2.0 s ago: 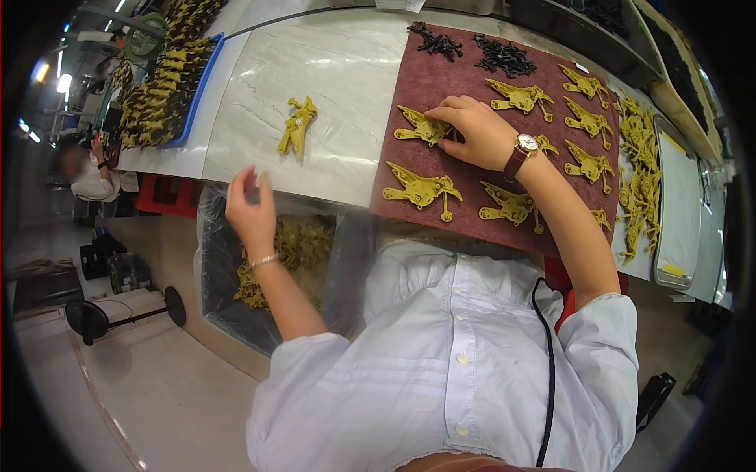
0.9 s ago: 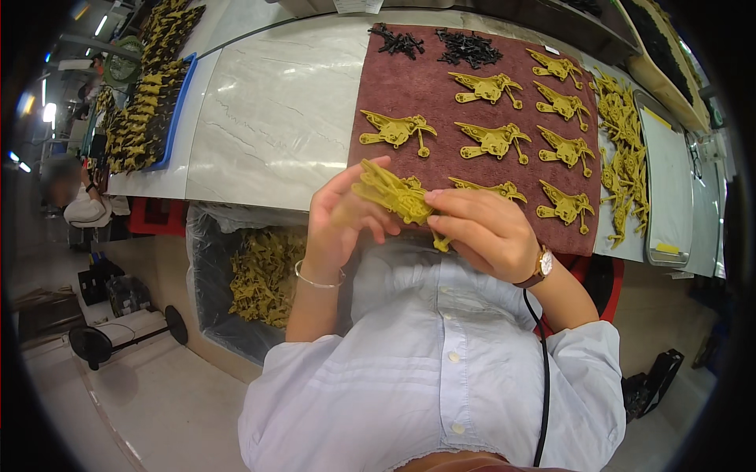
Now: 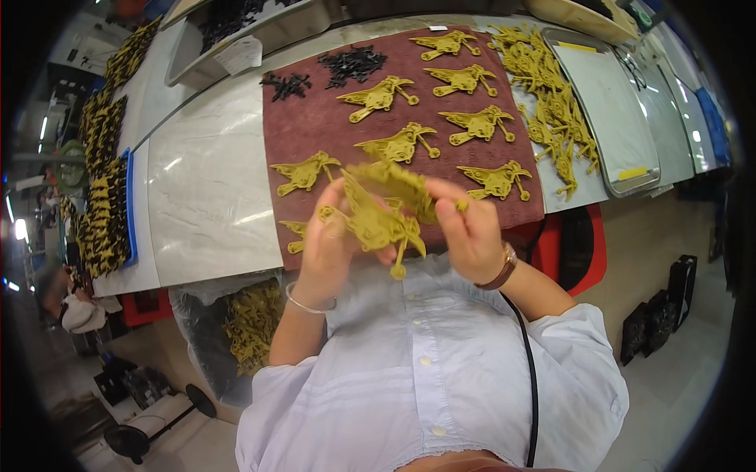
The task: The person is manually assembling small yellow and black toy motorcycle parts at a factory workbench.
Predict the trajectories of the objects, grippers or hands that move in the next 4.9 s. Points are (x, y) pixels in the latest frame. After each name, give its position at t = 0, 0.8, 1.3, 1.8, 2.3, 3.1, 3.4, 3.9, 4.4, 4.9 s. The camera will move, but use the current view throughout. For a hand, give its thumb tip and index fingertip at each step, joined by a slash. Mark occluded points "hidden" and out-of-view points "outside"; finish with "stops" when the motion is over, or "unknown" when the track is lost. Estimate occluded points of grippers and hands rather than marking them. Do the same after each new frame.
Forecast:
yellow toy motorcycle frame half: (378, 224) (304, 128) (296, 117) (287, 122) stops
yellow toy motorcycle frame half: (399, 184) (504, 53) hidden hidden hidden hidden hidden hidden hidden hidden
bunch of small black plastic parts: (287, 85) (287, 85) (287, 85) (284, 82) (289, 66) (322, 53) (337, 65) (311, 69) (308, 75) (305, 82)
left hand: (334, 205)/(363, 178) (287, 132)/(282, 127) (291, 125)/(283, 126) (278, 120)/(273, 117) (289, 93)/(283, 78) (279, 82)/(279, 67) (270, 86)/(275, 76) (304, 91)/(305, 80) (303, 134)/(299, 107) (303, 134)/(298, 110)
right hand: (438, 205)/(423, 180) (482, 56)/(477, 35) (300, 91)/(291, 71) (300, 90)/(286, 74) (287, 70)/(283, 55) (317, 34)/(308, 47) (323, 62)/(319, 60) (299, 80)/(301, 73) (315, 100)/(311, 91) (317, 106)/(312, 95)

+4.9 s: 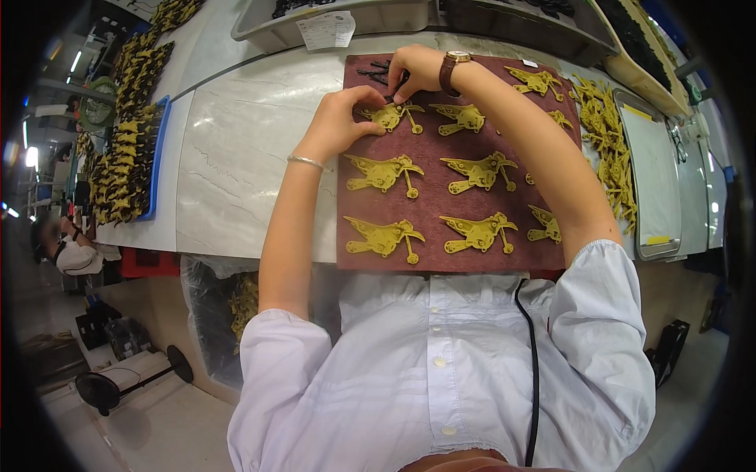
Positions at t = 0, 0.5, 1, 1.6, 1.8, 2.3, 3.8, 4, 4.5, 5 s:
bunch of small black plastic parts: (413, 80) (408, 86) (416, 119) (431, 126) (434, 127) (422, 129) (447, 178) (439, 180) (420, 198) (414, 200)
small black plastic lever: hidden hidden (398, 129) (397, 149) (398, 154) (389, 156) (401, 152) stops
small black plastic lever: hidden hidden hidden hidden hidden hidden (417, 170) (405, 182) (391, 218) (387, 220)
left hand: (380, 131)/(380, 104) (389, 118)/(379, 95) (391, 131)/(395, 124) (390, 156)/(385, 153) (390, 178)/(385, 155) (377, 189)/(375, 161) (396, 184)/(400, 162) (399, 197)/(395, 186) (376, 253)/(374, 223) (376, 254)/(373, 225)
right hand: (398, 104)/(394, 92) (392, 109)/(386, 96) (400, 153)/(389, 121) (407, 152)/(407, 145) (414, 149)/(414, 140) (405, 154)/(404, 145) (429, 176)/(422, 163) (416, 195)/(410, 183) (405, 220)/(404, 208) (399, 224)/(399, 212)

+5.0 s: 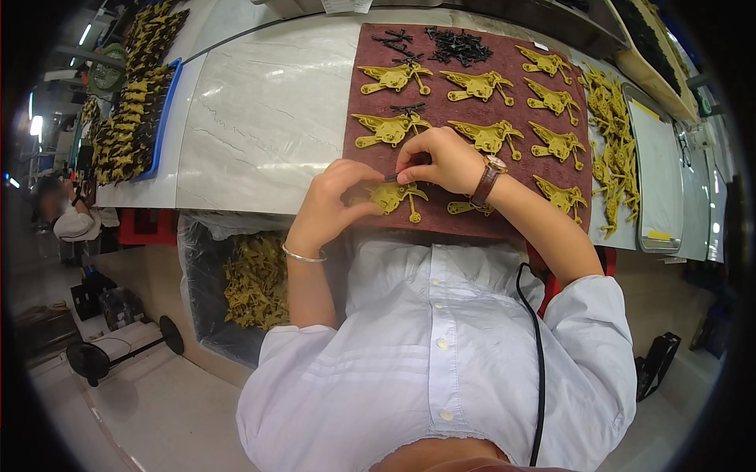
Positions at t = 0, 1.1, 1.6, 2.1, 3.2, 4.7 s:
bunch of small black plastic parts: (419, 159) (501, 178) (534, 171) (521, 166) hidden hidden
small black plastic lever: hidden (496, 182) (510, 169) (491, 179) (497, 169) (497, 169)
left hand: (377, 211)/(377, 181) (495, 196)/(492, 182) (477, 218)/(489, 190) (478, 215)/(490, 191) (474, 154)/(471, 135) (473, 151)/(478, 131)
right hand: (403, 182)/(403, 170) (500, 166)/(492, 171) (516, 179)/(510, 166) (502, 187)/(500, 170) (511, 115)/(510, 104) (500, 117)/(502, 112)

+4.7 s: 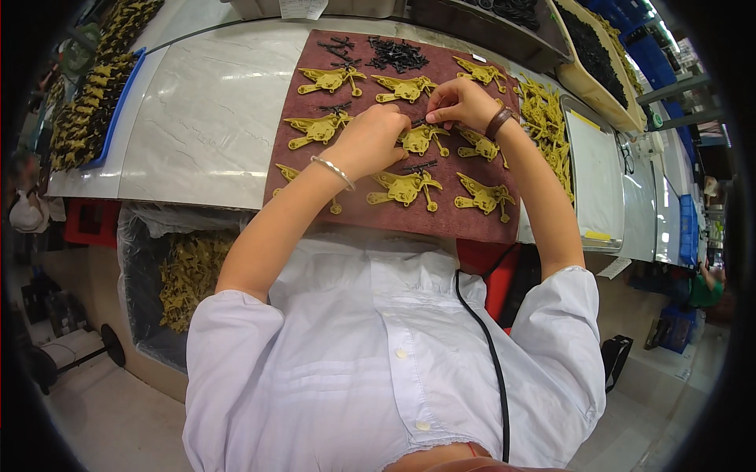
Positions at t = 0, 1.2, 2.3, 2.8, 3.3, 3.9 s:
bunch of small black plastic parts: (338, 47) (338, 47) (338, 47) (332, 49) (382, 19) (457, 84)
right hand: (428, 120)/(431, 116) (427, 119)/(431, 119) (362, 51)/(365, 47) (340, 57)/(336, 47) (390, 13)/(374, 12) (429, 84)/(430, 84)

